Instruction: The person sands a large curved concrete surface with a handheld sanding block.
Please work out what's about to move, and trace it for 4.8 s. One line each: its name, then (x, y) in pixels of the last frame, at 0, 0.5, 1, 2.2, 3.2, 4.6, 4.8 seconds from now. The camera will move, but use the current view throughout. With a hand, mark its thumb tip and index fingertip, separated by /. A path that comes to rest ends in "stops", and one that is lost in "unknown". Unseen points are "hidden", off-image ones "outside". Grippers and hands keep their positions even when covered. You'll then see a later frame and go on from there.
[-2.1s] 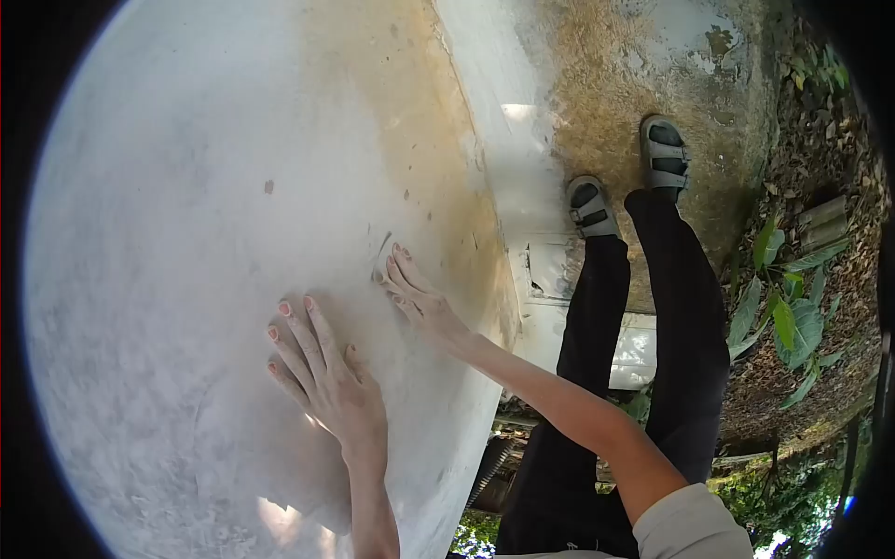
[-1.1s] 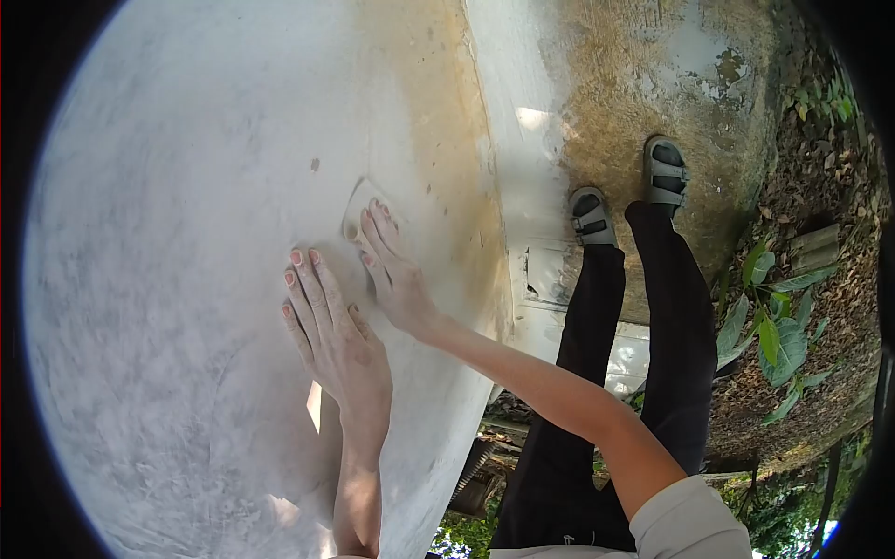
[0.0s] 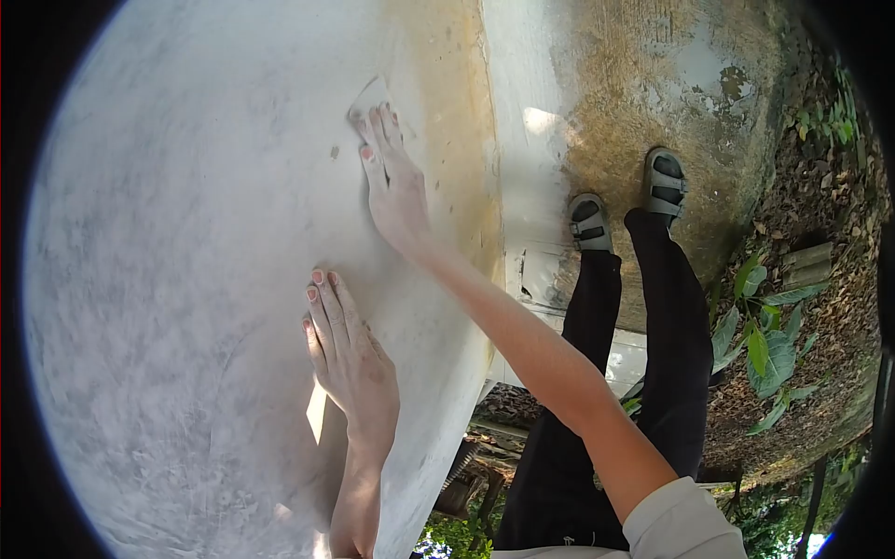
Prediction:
dusty folded sandpaper block: (371, 106) (363, 105) (395, 35) (420, 77) (428, 205) (387, 10) (320, 182)
left hand: (354, 330)/(334, 278) (361, 346)/(330, 301) (369, 357)/(338, 318) (373, 345)/(345, 301) unknown
right hand: (366, 158)/(371, 118) (358, 156)/(364, 114) (389, 42)/(389, 14) (417, 107)/(413, 81) (421, 235)/(419, 204) (367, 32)/(374, 20) (318, 233)/(313, 184)

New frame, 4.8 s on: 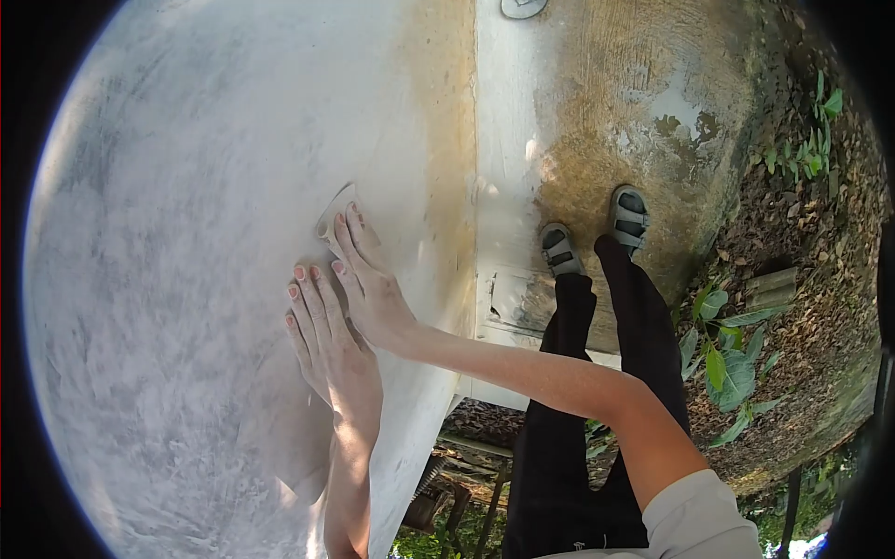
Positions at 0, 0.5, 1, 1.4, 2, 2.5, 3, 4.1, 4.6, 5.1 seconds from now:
dusty folded sandpaper block: (340, 217) (378, 124) (387, 37) outside (375, 11) (371, 47) (373, 197) (382, 383) (395, 404) (405, 349)
right hand: (337, 259)/(333, 217) (367, 164)/(376, 127) (377, 70)/(383, 42) (381, 6)/outside (355, 50)/(361, 20) (366, 67)/(364, 39) (369, 236)/(369, 198) (385, 404)/(378, 382) (394, 422)/(393, 402) (402, 371)/(405, 346)

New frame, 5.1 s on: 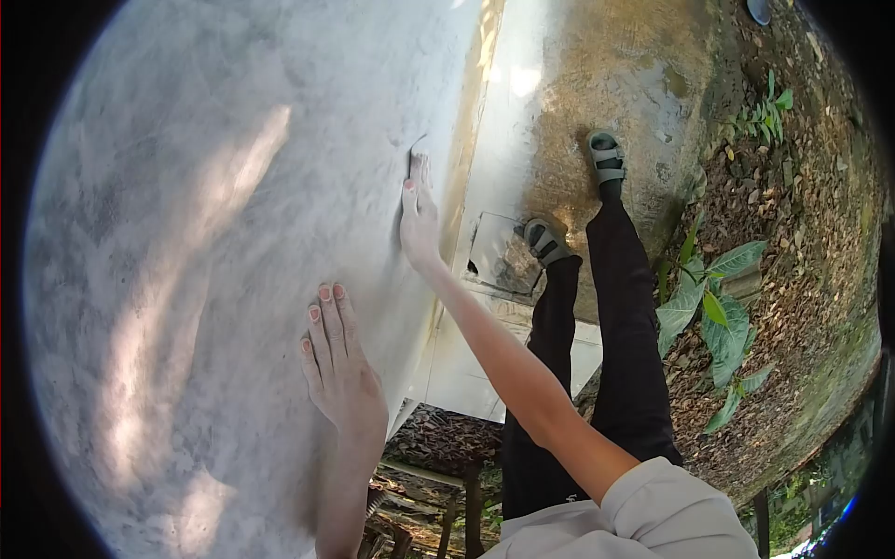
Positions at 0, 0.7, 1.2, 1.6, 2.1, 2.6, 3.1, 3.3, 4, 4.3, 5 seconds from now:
dusty folded sandpaper block: (418, 157) (391, 287) (401, 241) (426, 76) (420, 15) outside (399, 10) (274, 170) (184, 273) (67, 275) (116, 495)
right hand: (408, 184)/(413, 166) (387, 316)/(383, 286) (396, 273)/(397, 245) (418, 91)/(422, 71) (410, 28)/(415, 11) outside (382, 23)/(389, 22) (259, 305)/(277, 226) (178, 350)/(186, 248) (78, 388)/(97, 240) (143, 535)/(88, 440)

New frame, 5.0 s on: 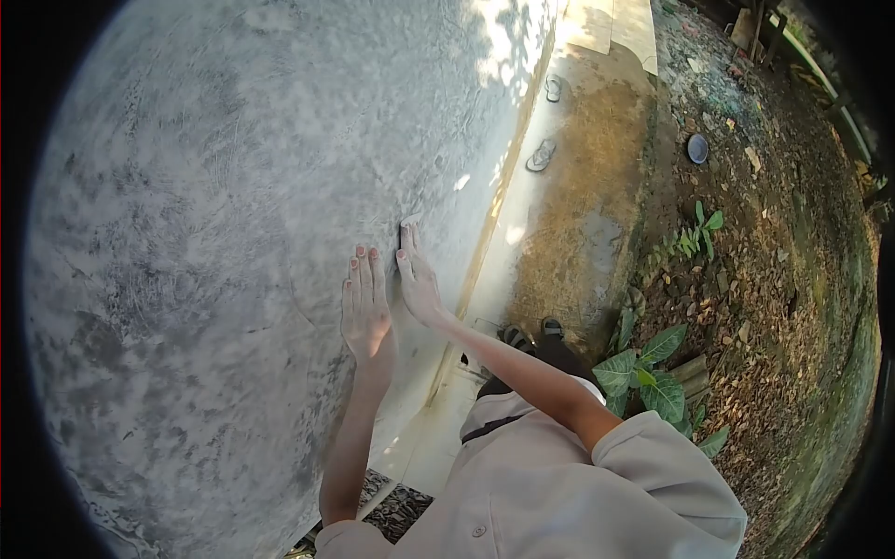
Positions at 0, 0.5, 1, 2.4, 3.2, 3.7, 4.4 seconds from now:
dusty folded sandpaper block: (408, 236) (407, 221) (425, 166) (454, 128) (462, 49) outside hidden
left hand: (368, 295)/(371, 254) (369, 259)/(355, 214) (379, 220)/(362, 182) (380, 204)/(327, 202) (360, 181)/(280, 201) (324, 209)/(246, 227) (194, 203)/(122, 207)
right hand: (402, 250)/(409, 224) (401, 238)/(405, 209) (414, 183)/(420, 159) (452, 129)/(456, 122) (451, 54)/(457, 42) outside unknown

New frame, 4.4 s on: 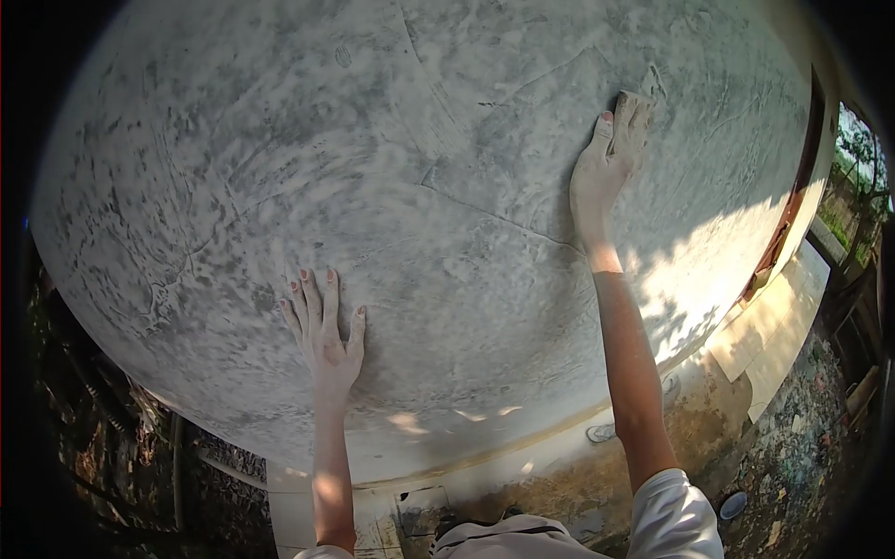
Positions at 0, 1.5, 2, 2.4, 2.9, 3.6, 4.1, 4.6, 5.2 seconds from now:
dusty folded sandpaper block: (632, 112) (237, 317) (200, 368) (239, 388) (255, 398) (196, 338) (129, 332) (162, 310) (168, 312)
left hand: (359, 309)/(330, 271) (262, 319)/(222, 306) (237, 374)/(212, 362) (252, 392)/(231, 383) (270, 405)/(252, 393) (227, 372)/(207, 349) (147, 337)/(127, 316) (179, 323)/(158, 297) (187, 319)/(165, 295)
right hand: (603, 117)/(629, 95) (441, 325)/(478, 294) (397, 350)/(439, 320) (392, 351)/(435, 323) unknown

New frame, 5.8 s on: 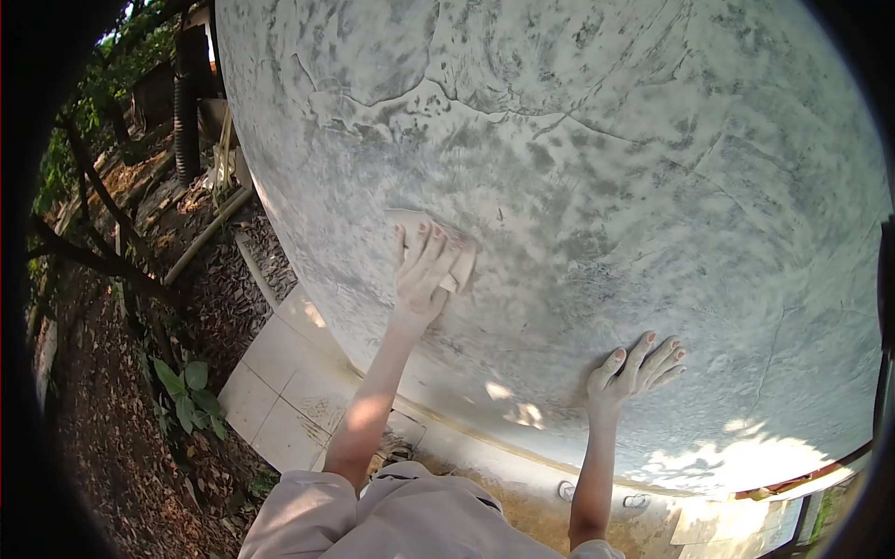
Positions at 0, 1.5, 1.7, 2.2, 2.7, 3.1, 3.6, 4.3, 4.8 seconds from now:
dusty folded sandpaper block: (436, 247) (461, 310) (358, 291) (383, 336) (413, 361) (414, 364) (394, 366) (414, 386) (400, 382)
left hand: (439, 262)/(451, 234) (474, 327)/(466, 301) (383, 302)/(372, 293) (395, 339)/(392, 335) (421, 366)/(416, 361) (425, 372)/(416, 367) (404, 370)/(399, 368) (422, 389)/(414, 385) (409, 384)/(399, 380)
right hand: (618, 352)/(650, 328) (603, 359)/(630, 335) (599, 363)/(625, 338) (548, 364)/(564, 339) (476, 364)/(469, 342) (450, 367)/(437, 348) (436, 370)/(426, 351) (421, 382)/(411, 366) unknown

